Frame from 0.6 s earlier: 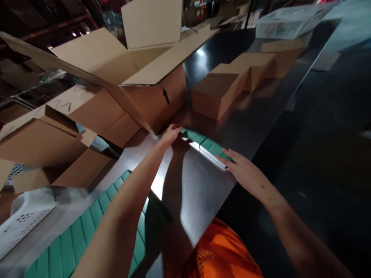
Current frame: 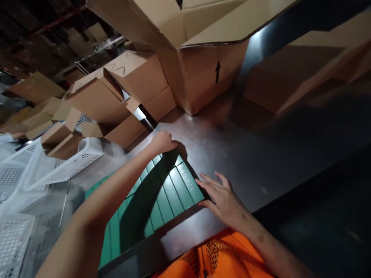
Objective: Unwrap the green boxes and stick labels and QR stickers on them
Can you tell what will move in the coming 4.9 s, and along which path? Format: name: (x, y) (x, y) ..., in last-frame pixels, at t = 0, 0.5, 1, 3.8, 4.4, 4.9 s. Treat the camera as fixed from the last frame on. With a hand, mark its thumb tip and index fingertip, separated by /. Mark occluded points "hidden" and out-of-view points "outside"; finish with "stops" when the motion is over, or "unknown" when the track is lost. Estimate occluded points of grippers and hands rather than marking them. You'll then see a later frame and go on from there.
bunch of green boxes: (185, 175) (186, 171) (205, 139) stops
short QR sticker sheet: hidden hidden hidden hidden (41, 135) (35, 190)
left hand: (177, 143)/(172, 144) (176, 140)/(171, 140) (56, 192)/(68, 178) unknown
right hand: (201, 199)/(197, 180) (194, 200)/(191, 181) (195, 162)/(196, 149) (205, 127)/(203, 127) (203, 128)/(200, 126) (135, 193)/(115, 177)

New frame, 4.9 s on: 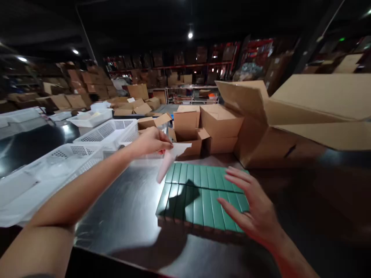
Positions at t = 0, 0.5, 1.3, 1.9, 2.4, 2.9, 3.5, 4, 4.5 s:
short QR sticker sheet: (173, 155) (159, 185) (145, 202) (139, 208) (141, 204) (132, 215) (136, 212) (135, 214) (132, 218)
QR sticker: hidden hidden hidden hidden (157, 189) (163, 191) stops
QR sticker: hidden hidden hidden hidden hidden hidden (149, 201) (160, 188) (171, 194)
left hand: (172, 148)/(170, 150) (137, 176)/(158, 150) (149, 186)/(150, 193) (146, 185)/(148, 194) (147, 183)/(146, 192) (146, 199)/(139, 206) (147, 194)/(141, 202) (147, 196)/(140, 204) (147, 199)/(137, 205)
right hand: (225, 195)/(227, 178) (165, 186)/(179, 166) (169, 164)/(172, 164) (168, 168)/(174, 160) (155, 184)/(159, 185) (159, 182)/(166, 189) (163, 190)/(170, 182) (161, 184)/(164, 187) (169, 186)/(176, 194)

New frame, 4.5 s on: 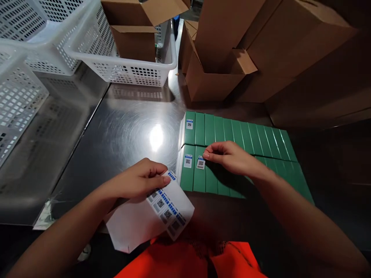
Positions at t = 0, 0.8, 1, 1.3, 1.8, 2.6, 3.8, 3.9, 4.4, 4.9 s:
short QR sticker sheet: (157, 215) (173, 204) (182, 207) (150, 229) (151, 228) (212, 186) (207, 218) (206, 217) (205, 236) (202, 233)
QR sticker: hidden (177, 173) (203, 121) (202, 126) stops
QR sticker: hidden hidden hidden hidden hidden hidden (228, 194) (228, 192) (224, 162) (211, 164)
left hand: (173, 180)/(156, 187) (176, 195)/(175, 196) (174, 210)/(162, 210) (163, 207)/(159, 213) (163, 204)/(158, 210) (199, 174)/(189, 178) (211, 196)/(204, 198) (213, 197)/(204, 202) (217, 218)/(206, 230) (214, 214)/(211, 225)
right hand: (201, 155)/(208, 162) (181, 164)/(183, 168) (206, 122)/(209, 128) (201, 121)/(209, 125) (197, 124)/(206, 124) (231, 200)/(241, 165) (234, 200)/(227, 183) (233, 196)/(228, 188) (229, 160)/(227, 163) (211, 157)/(216, 163)

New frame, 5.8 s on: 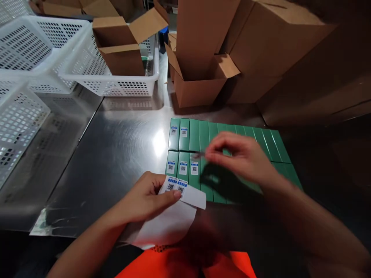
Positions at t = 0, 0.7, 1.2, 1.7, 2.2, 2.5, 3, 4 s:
short QR sticker sheet: (173, 212) (175, 216) (169, 210) (173, 236) (175, 231) (176, 229) (170, 228) (172, 226)
QR sticker: (198, 155) (194, 129) stops
QR sticker: hidden hidden (182, 183) (208, 170) stops
QR sticker: hidden hidden hidden (178, 194) (178, 192) (179, 193) (176, 207) (205, 128)
left hand: (183, 192)/(177, 204) (185, 198)/(186, 207) (183, 188)/(179, 195) (186, 199)/(168, 215) (187, 198)/(168, 213) (187, 199)/(168, 214) (183, 184)/(166, 204) (184, 185)/(165, 205)
right hand: (200, 151)/(203, 153) (193, 126)/(198, 127) (186, 177)/(186, 171) (207, 161)/(214, 166) (205, 163)/(210, 168) (198, 179)/(204, 149) (192, 203)/(190, 205) (200, 125)/(206, 128)

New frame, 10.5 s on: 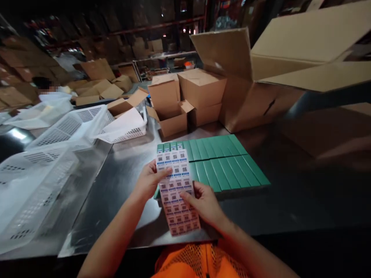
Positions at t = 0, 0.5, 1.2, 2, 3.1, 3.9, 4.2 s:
long QR sticker sheet: (177, 192) (176, 198) (170, 126) (171, 206) (173, 200) (176, 200) (174, 203)
QR sticker: hidden hidden hidden hidden (185, 174) (191, 182) (192, 176)
left hand: (172, 168)/(169, 163) (177, 178)/(177, 174) (139, 165)/(134, 169) (158, 176)/(154, 158) (164, 176)/(165, 172) (175, 183)/(172, 187) (175, 181)/(172, 188)
right hand: (180, 190)/(181, 185) (189, 172)/(192, 163) (209, 142)/(215, 144) (177, 177)/(191, 178) (177, 186)/(180, 176) (190, 176)/(190, 175) (195, 176)/(198, 175)

